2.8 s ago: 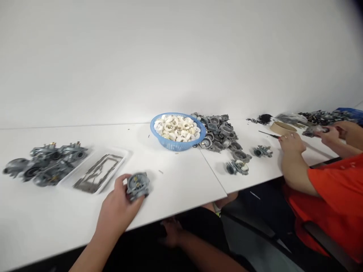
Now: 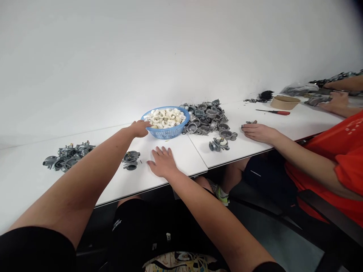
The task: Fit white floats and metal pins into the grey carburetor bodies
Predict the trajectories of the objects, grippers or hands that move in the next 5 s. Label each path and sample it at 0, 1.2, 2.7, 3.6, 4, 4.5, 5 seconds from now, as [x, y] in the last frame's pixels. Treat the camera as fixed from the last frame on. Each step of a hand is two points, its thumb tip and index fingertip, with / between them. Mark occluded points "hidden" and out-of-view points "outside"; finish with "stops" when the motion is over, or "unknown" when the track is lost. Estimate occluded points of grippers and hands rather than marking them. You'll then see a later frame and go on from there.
left hand: [152, 131]/[152, 126] [130, 153]/[131, 150] [127, 159]/[130, 149] [131, 162]/[132, 151] stops
right hand: [148, 160]/[153, 150] [136, 159]/[139, 145] [129, 157]/[126, 152] [128, 167]/[132, 151] [128, 166]/[131, 151] [130, 169]/[135, 148] [139, 171]/[139, 157]

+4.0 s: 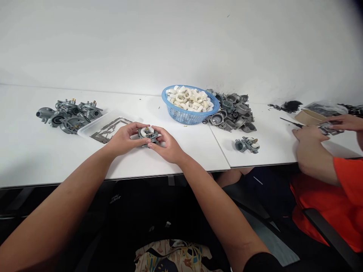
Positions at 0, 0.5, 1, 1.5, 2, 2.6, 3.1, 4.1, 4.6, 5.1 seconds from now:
right hand: [148, 144]/[150, 127] [147, 148]/[156, 125] [155, 152]/[155, 136] [157, 145]/[154, 141] [168, 149]/[160, 144] [175, 152]/[178, 154] [178, 150]/[178, 152] [185, 153]/[179, 145] [173, 162]/[172, 149] [173, 176]/[166, 176]

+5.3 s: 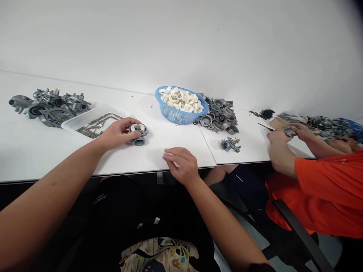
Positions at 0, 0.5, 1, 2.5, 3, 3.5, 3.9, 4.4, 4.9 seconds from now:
small metal pin: [165, 155] [146, 131] [147, 130] [143, 132] stops
right hand: [165, 157]/[160, 158] [150, 131]/[144, 132] [155, 132]/[146, 132] [149, 132]/[143, 133] [149, 134]/[149, 124] [149, 133]/[150, 124] [148, 133]/[149, 125] [148, 132]/[147, 127] [148, 133]/[147, 128]

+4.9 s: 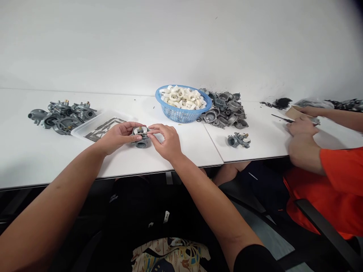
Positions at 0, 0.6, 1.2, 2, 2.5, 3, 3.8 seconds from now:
right hand: [149, 134]/[148, 129] [148, 133]/[146, 130] [149, 134]/[150, 129] [147, 134]/[150, 133] [148, 134]/[151, 131] [148, 135]/[150, 132] [139, 148]/[147, 127]

